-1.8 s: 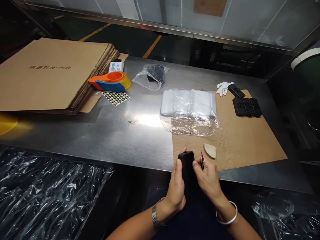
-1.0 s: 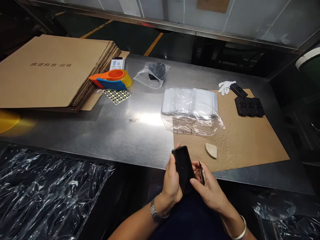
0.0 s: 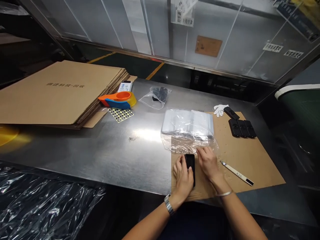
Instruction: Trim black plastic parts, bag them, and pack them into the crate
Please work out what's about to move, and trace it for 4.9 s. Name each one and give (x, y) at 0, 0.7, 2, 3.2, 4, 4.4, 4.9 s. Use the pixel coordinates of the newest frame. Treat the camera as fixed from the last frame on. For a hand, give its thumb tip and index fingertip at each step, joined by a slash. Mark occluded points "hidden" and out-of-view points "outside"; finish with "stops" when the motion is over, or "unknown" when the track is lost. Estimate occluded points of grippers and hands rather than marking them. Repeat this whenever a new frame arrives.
small clear plastic bag: hidden (197, 139) (191, 167) (181, 163) (190, 165) (183, 161) (176, 158)
left hand: (190, 167)/(184, 155) (198, 141)/(196, 142) (179, 160)/(180, 154) (175, 154)/(171, 153) (183, 167)/(179, 167) (177, 167)/(177, 166) (168, 161)/(171, 158)
right hand: (200, 153)/(197, 152) (197, 143)/(196, 145) (197, 170)/(199, 180) (192, 169)/(192, 168) (187, 171)/(189, 176) (191, 168)/(191, 173) (193, 176)/(196, 180)

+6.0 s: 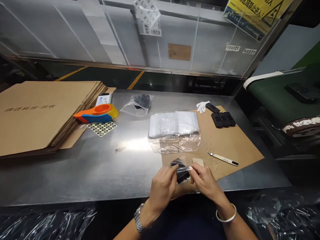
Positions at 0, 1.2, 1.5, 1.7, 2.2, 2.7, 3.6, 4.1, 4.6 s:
black plastic shell: (181, 171) outside hidden hidden hidden hidden hidden hidden hidden
black plastic shell: (302, 93) (302, 93) (302, 93) (302, 93) (213, 135) (165, 177) (172, 188) (166, 182) (171, 194)
beige wedge-shaped pad: (198, 163) (198, 163) (198, 163) (198, 163) (198, 163) (198, 164) (176, 180) (187, 185) (172, 187)
small clear plastic bag: (181, 169) outside hidden hidden hidden hidden hidden hidden hidden
right hand: (190, 168)/(188, 173) outside outside/(311, 192) (316, 108)/outside (221, 143)/(221, 131) (193, 165)/(191, 159) (179, 189)/(171, 174) (184, 185)/(177, 181) (175, 194)/(165, 183)

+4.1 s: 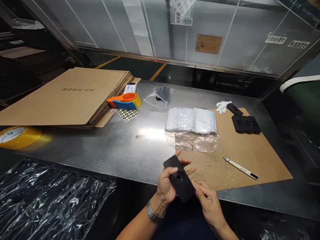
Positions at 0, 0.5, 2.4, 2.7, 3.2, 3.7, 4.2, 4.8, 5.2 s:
black plastic shell: (179, 179) (181, 192) (195, 190) (193, 195) (189, 204) (190, 203) (178, 175) (172, 169) (169, 169)
cream-handled utility knife: (241, 168) (241, 168) (241, 168) (241, 168) (241, 168) (241, 168) (240, 168) (192, 207) (188, 209)
beige wedge-shaped pad: (198, 187) (186, 186) hidden (210, 170) stops
left hand: (178, 166)/(181, 151) (182, 164)/(199, 173) (189, 179)/(198, 177) (188, 180)/(201, 207) (185, 182)/(204, 204) (187, 182)/(204, 203) (172, 160)/(187, 160) (159, 157)/(175, 150) (155, 159)/(173, 150)
right hand: (197, 187)/(189, 180) (188, 194)/(180, 181) (199, 176)/(198, 167) (202, 182)/(196, 172) (201, 187)/(199, 181) (201, 186)/(203, 182) (237, 166)/(237, 166) (190, 208)/(189, 221) (186, 209)/(186, 222)

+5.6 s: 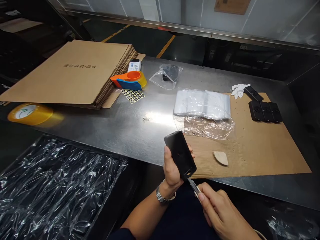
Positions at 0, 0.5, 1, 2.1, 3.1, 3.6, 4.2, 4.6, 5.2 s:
black plastic shell: (180, 155) (177, 156) (166, 159) (171, 154) (179, 156) (180, 157) (180, 157) (184, 158) (184, 157)
cream-handled utility knife: (201, 195) (200, 195) (193, 188) (208, 173) (205, 181) (205, 183) (206, 182) (206, 181) (217, 202)
left hand: (166, 145)/(185, 138) (161, 150)/(177, 136) (146, 166)/(162, 141) (155, 146)/(171, 136) (167, 145)/(184, 140) (169, 144)/(186, 144) (169, 145)/(186, 144) (175, 141)/(190, 144) (174, 145)/(191, 147)
right hand: (198, 195)/(199, 208) (198, 195)/(196, 206) (203, 198)/(193, 177) (213, 182)/(204, 164) (212, 189)/(203, 173) (209, 190)/(201, 174) (210, 189)/(202, 174) (210, 187)/(202, 178) (203, 188)/(198, 201)

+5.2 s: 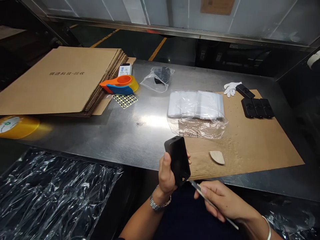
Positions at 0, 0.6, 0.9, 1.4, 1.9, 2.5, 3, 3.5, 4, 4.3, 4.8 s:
black plastic shell: (178, 161) (194, 168) (196, 171) (197, 185) (198, 181) (193, 169) (200, 162) (195, 175) (196, 178) stops
cream-handled utility knife: (213, 204) (201, 181) (204, 176) (217, 161) (218, 161) (218, 176) (229, 189) (214, 173) (208, 174) stops
left hand: (166, 149)/(184, 150) (189, 150)/(202, 162) (193, 154)/(201, 165) (197, 162)/(209, 183) (194, 161)/(207, 179) (190, 152)/(203, 166) (181, 151)/(192, 149) (194, 168)/(191, 158) (196, 172)/(191, 161) (196, 173)/(192, 162) (197, 173)/(193, 162)
right hand: (199, 190)/(195, 204) (190, 187)/(199, 190) (193, 179)/(202, 185) (205, 161)/(204, 165) (206, 163)/(206, 164) (203, 183)/(206, 158) (214, 177)/(216, 170) (215, 177)/(206, 164) (209, 179)/(203, 171) (210, 180)/(203, 172) (209, 177)/(201, 166)

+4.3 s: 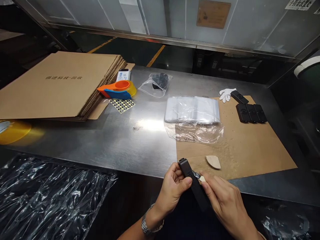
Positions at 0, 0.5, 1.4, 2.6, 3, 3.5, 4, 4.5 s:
black plastic shell: (193, 185) (194, 184) (194, 181) (197, 166) (195, 164) stops
cream-handled utility knife: (203, 179) (203, 177) (213, 165) (246, 165) stops
small clear plastic bag: hidden hidden hidden hidden (202, 120) (204, 121) (205, 122) (205, 127)
left hand: (191, 179)/(188, 167) (192, 179)/(189, 167) (193, 177)/(190, 166) (194, 159)/(204, 148) (205, 122)/(207, 123) (202, 118)/(203, 119) (202, 120)/(204, 121) (199, 121)/(202, 122)
right hand: (205, 185)/(199, 177) (204, 182)/(197, 171) (213, 167)/(208, 159) (199, 123)/(198, 118) (200, 121)/(201, 117) (202, 119)/(203, 118) (211, 118)/(212, 121) (213, 118)/(211, 123)

